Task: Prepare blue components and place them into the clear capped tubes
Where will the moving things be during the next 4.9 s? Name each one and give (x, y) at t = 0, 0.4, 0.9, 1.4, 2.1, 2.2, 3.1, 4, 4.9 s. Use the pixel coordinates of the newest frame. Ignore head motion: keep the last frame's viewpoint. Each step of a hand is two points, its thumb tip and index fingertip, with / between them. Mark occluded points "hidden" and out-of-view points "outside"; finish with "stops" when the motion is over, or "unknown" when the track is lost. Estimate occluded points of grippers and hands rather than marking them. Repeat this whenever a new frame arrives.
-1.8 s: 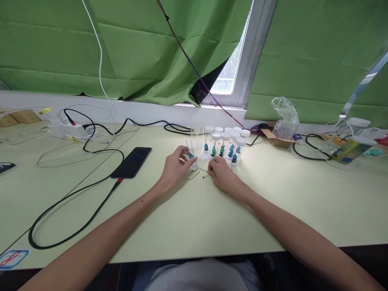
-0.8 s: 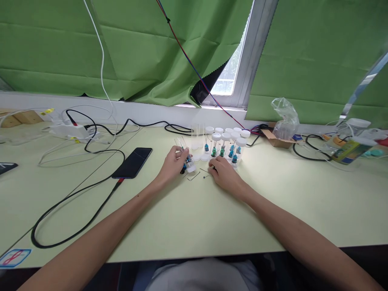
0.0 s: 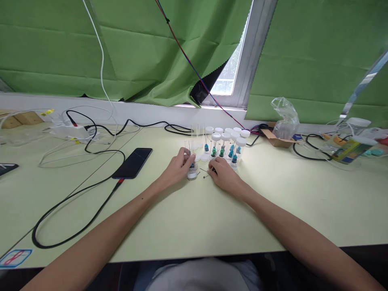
clear plastic tube: (192, 169) (190, 169) (193, 166) (192, 165) (199, 162) (199, 162) (204, 170) stops
white tube cap: (206, 157) (206, 157) (206, 157) (206, 160) (215, 155) (215, 155) (222, 164) hidden (224, 164)
blue component with metal pins: (192, 166) (191, 165) (193, 161) (192, 160) (192, 164) (192, 164) (196, 172) (198, 172) (200, 175)
left hand: (195, 156)/(191, 158) (194, 155)/(190, 157) (195, 151)/(191, 154) (195, 149)/(192, 151) (204, 168)/(204, 157) (204, 169)/(204, 159) (207, 179)/(209, 167) (207, 177)/(210, 165) (213, 178)/(214, 172)
right hand: (210, 170)/(209, 171) (210, 171)/(209, 171) (206, 167)/(205, 157) (204, 164)/(205, 156) (217, 154)/(210, 153) (217, 154)/(211, 156) (217, 158)/(221, 169) (218, 156)/(221, 168) (216, 159)/(218, 167)

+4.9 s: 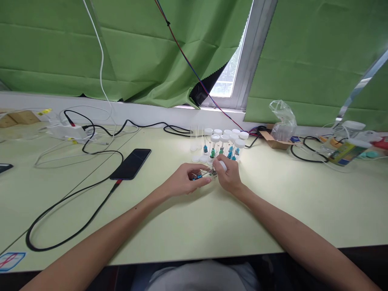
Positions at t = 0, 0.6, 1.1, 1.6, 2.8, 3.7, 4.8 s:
clear plastic tube: (205, 174) (206, 175) (207, 175) (207, 170) (197, 147) (221, 156) (216, 155)
white tube cap: (223, 166) (223, 165) (222, 163) (220, 161) (196, 134) (220, 144) (223, 142)
blue component with metal pins: (199, 176) (200, 178) (201, 178) hidden (194, 150) (221, 156) (216, 159)
left hand: (211, 179)/(213, 174) (213, 180)/(212, 175) (213, 179)/(213, 178) (213, 173)/(214, 175) (200, 152)/(196, 146) (225, 160)/(217, 160) (166, 162)/(159, 156)
right hand: (215, 160)/(217, 168) (218, 160)/(217, 170) (218, 160)/(216, 170) (223, 153)/(215, 157) (194, 183)/(202, 192) (191, 190)/(197, 197) (191, 187)/(199, 197)

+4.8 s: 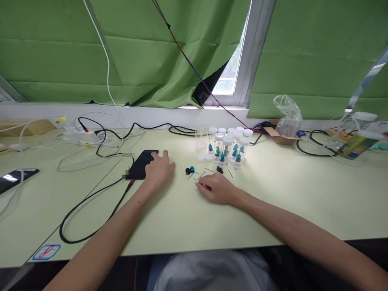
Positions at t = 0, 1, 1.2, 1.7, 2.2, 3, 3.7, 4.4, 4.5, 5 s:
small blue component: (192, 170) (192, 170) (194, 168) (195, 168) (195, 168) (195, 167) (197, 161) (198, 163) stops
left hand: (175, 161)/(168, 156) (190, 164)/(190, 167) (192, 165)/(192, 169) (194, 163)/(195, 167) (200, 171)/(198, 168) (197, 169)/(197, 170) (200, 163)/(199, 162) (200, 165)/(201, 164) stops
right hand: (199, 184)/(208, 193) (200, 182)/(208, 190) (203, 178)/(210, 187) (201, 182)/(209, 190) (213, 165)/(209, 162) (212, 172)/(206, 170) (213, 173)/(209, 172) (213, 172)/(209, 171) (213, 172)/(210, 172) (208, 177)/(210, 177)

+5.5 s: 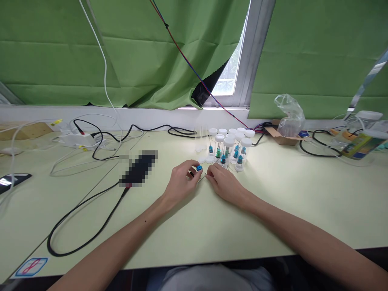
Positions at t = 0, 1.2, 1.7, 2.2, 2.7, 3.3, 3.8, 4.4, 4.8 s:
small blue component: (199, 168) (200, 172) (201, 173) (203, 177) (204, 179) (205, 179) (207, 181) (207, 178) (197, 166)
thin metal pin: (206, 174) (206, 177) (207, 180) (208, 182) (208, 182) (209, 181) (211, 178) (210, 173) (192, 159)
left hand: (201, 170)/(201, 170) (202, 173)/(203, 174) (201, 175)/(204, 174) (202, 180)/(207, 178) (202, 182)/(208, 181) (206, 182)/(210, 177) (208, 182)/(212, 180) (207, 182)/(209, 180) (200, 168)/(199, 167)
right hand: (209, 175)/(210, 179) (210, 169)/(209, 169) (210, 170)/(208, 169) (209, 170)/(208, 169) (210, 170)/(208, 167) (211, 169)/(209, 166) (213, 167)/(210, 166) (215, 166)/(212, 166) (211, 167)/(209, 168)

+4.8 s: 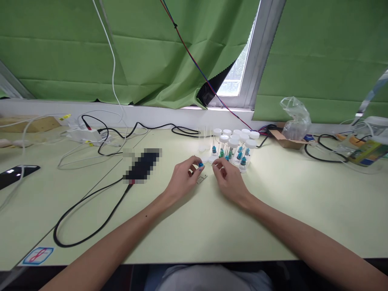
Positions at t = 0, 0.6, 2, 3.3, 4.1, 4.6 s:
left hand: (204, 167)/(203, 166) (203, 168)/(202, 169) (203, 168)/(201, 169) (209, 170)/(204, 171) (203, 168)/(202, 171) (206, 170)/(203, 174)
right hand: (215, 167)/(213, 168) (211, 179)/(203, 174) (211, 180)/(212, 186) (209, 178)/(205, 179) (212, 173)/(212, 177) (214, 173)/(214, 178)

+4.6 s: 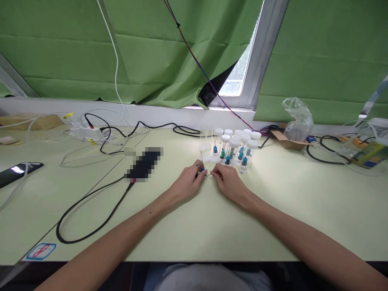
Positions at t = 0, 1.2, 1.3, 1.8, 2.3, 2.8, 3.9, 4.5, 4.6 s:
thin metal pin: (201, 157) (202, 157) (202, 157) (202, 157) (201, 156) (199, 156) (191, 155) (189, 152) (187, 152)
left hand: (207, 170)/(204, 174) (207, 172)/(205, 175) (207, 171)/(205, 175) (208, 171)/(205, 175) (207, 170)/(204, 174) (206, 169)/(203, 173) (203, 161)/(198, 164) (200, 159)/(195, 162) (199, 158)/(195, 162)

